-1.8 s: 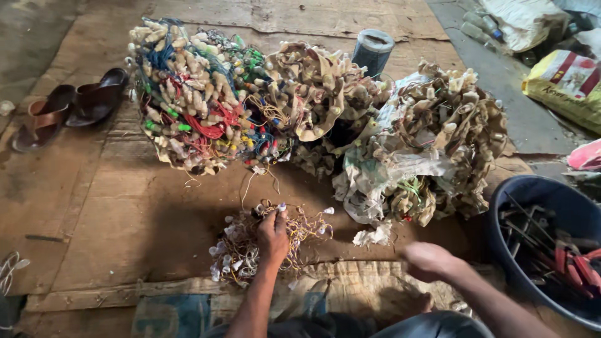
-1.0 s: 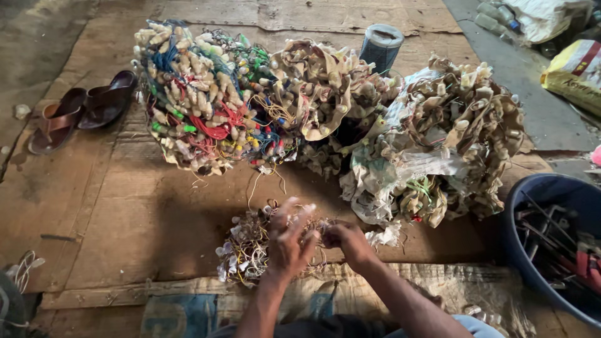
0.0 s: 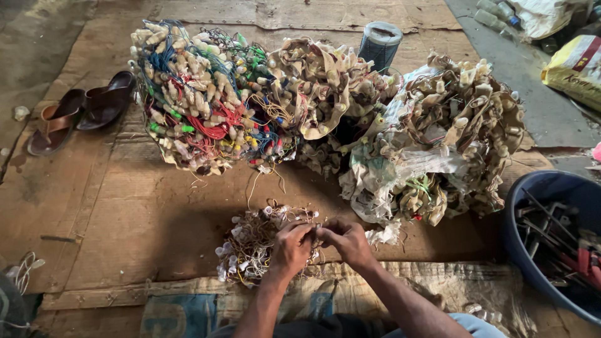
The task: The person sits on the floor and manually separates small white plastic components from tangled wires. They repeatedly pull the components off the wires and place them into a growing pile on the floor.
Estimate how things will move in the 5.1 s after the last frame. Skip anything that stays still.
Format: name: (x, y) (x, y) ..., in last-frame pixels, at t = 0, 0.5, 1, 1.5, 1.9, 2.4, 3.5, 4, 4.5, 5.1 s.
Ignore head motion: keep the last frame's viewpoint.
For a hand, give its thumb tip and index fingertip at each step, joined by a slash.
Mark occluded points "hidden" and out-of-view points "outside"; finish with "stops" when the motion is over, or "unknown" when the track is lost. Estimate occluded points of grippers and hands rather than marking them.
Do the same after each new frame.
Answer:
left hand: (310, 236)/(312, 224) (312, 231)/(312, 224) (311, 231)/(311, 224) (311, 234)/(314, 220) (310, 232)/(313, 217) (312, 239)/(315, 226) (305, 234)/(306, 229) (292, 217)/(295, 217) (284, 214)/(288, 211) (275, 211)/(282, 209)
right hand: (321, 232)/(321, 233) (326, 229)/(319, 227) (324, 232)/(320, 225) (327, 226)/(324, 227) (326, 226)/(321, 222) (324, 228)/(323, 237) (322, 243)/(329, 252) (444, 247)/(441, 242) (322, 245)/(324, 230) (321, 228)/(315, 229)

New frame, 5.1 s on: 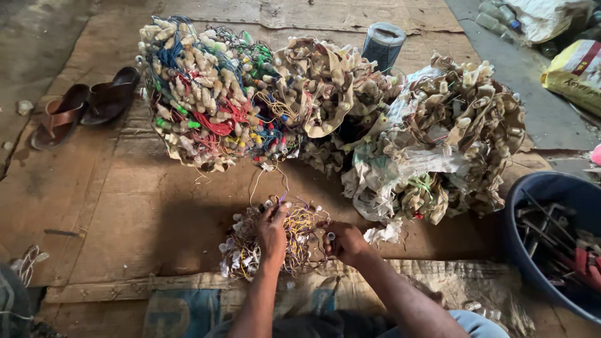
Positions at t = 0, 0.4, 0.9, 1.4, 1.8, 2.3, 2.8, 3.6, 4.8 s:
left hand: (282, 208)/(288, 206) (282, 207)/(287, 204) (279, 206)/(284, 206) (324, 240)/(324, 223) (320, 232)/(324, 223) (318, 230)/(320, 230) (321, 231)/(321, 228) (320, 232)/(313, 235) (322, 235)/(316, 238)
right hand: (327, 226)/(320, 226) (331, 234)/(328, 222) (319, 233)/(316, 226) (328, 241)/(328, 229) (328, 233)/(329, 224) (328, 231)/(326, 225) (333, 224)/(331, 231) (333, 230)/(335, 240) (336, 220)/(336, 225)

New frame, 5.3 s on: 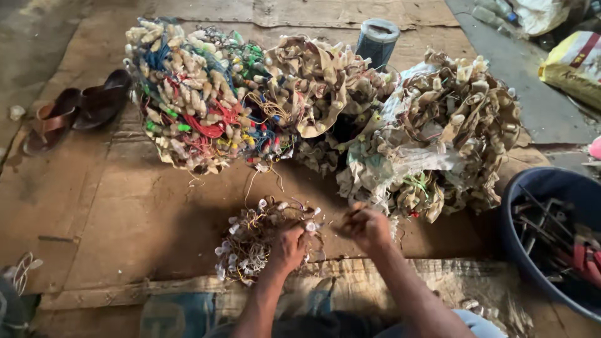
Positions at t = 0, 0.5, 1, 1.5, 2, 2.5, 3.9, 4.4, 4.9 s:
left hand: (309, 233)/(314, 227) (308, 231)/(308, 224) (308, 235)/(312, 224) (307, 240)/(309, 232) (309, 247)/(308, 240) (306, 242)/(309, 237) (277, 208)/(284, 212) (282, 210)/(286, 214) (296, 222)/(295, 217)
right hand: (356, 215)/(357, 209) (322, 227)/(317, 221) (317, 231)/(315, 218) (317, 230)/(322, 239) (323, 225)/(328, 237) (324, 226)/(325, 232) (430, 268)/(435, 271) (327, 225)/(326, 215) (317, 237)/(319, 225)

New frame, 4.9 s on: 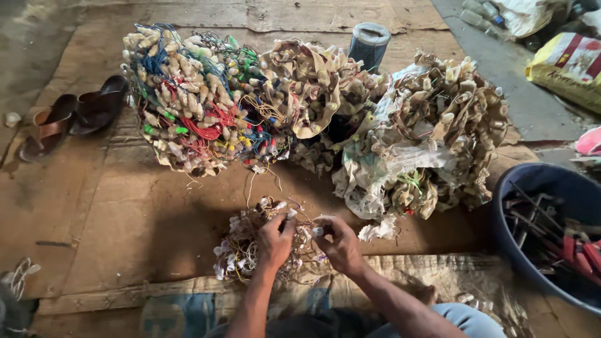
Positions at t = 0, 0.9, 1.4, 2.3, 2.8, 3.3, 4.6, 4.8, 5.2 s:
left hand: (292, 221)/(291, 216) (308, 232)/(305, 235) (313, 230)/(311, 229) (309, 230)/(310, 223) (310, 234)/(310, 220) (305, 235)/(307, 222) (301, 222)/(299, 224) (295, 220)/(292, 223) (253, 208)/(251, 211)
right hand: (313, 235)/(314, 223) (318, 228)/(321, 218) (321, 224)/(323, 219) (316, 232)/(316, 218) (318, 223)/(317, 227) (324, 219)/(319, 224) (303, 245)/(302, 258) (303, 244)/(304, 257) (297, 297)/(298, 305)

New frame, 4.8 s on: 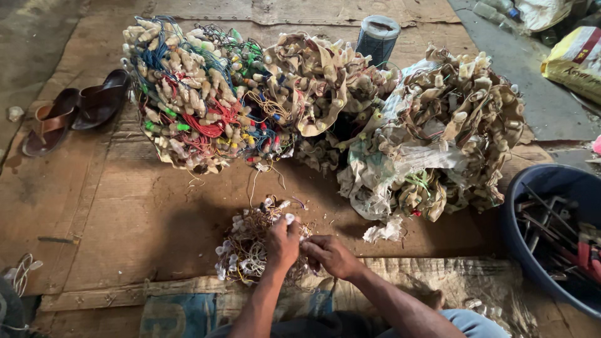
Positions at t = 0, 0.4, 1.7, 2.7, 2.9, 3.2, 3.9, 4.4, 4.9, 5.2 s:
left hand: (297, 220)/(294, 223) (254, 207)/(253, 210) (295, 228)/(293, 211) (298, 245)/(289, 236) (309, 257)/(292, 247) (294, 231)/(283, 215) (304, 231)/(304, 227) (303, 227)/(303, 221) (307, 228)/(307, 219) (302, 224)/(302, 221)
right hand: (305, 245)/(306, 258) (297, 300)/(299, 308) (316, 221)/(321, 237) (284, 207)/(287, 202) (293, 199)/(295, 197) (309, 227)/(309, 239) (318, 225)/(316, 226) (322, 223)/(319, 220) (322, 214)/(319, 215) (320, 221)/(315, 217)

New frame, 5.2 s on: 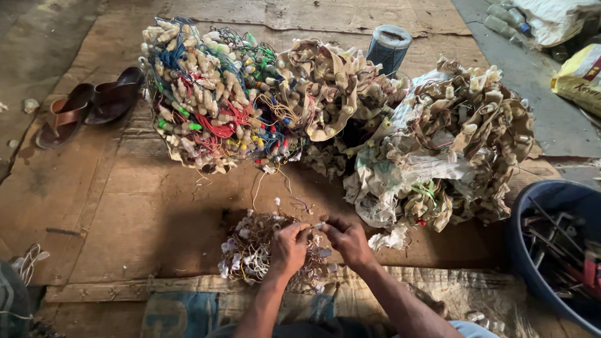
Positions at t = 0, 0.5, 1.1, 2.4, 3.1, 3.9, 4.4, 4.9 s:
left hand: (309, 229)/(309, 225) (310, 231)/(311, 220) (304, 234)/(311, 226) (288, 215)/(288, 214) (271, 203)/(276, 205) (268, 206)/(272, 204) (270, 205)/(273, 203) (274, 206)/(276, 201)
right hand: (327, 226)/(322, 222) (323, 230)/(323, 217) (320, 237)/(323, 232) (339, 233)/(341, 252) (459, 313)/(462, 317) (324, 234)/(323, 229) (313, 232)/(312, 227) (304, 251)/(310, 230)

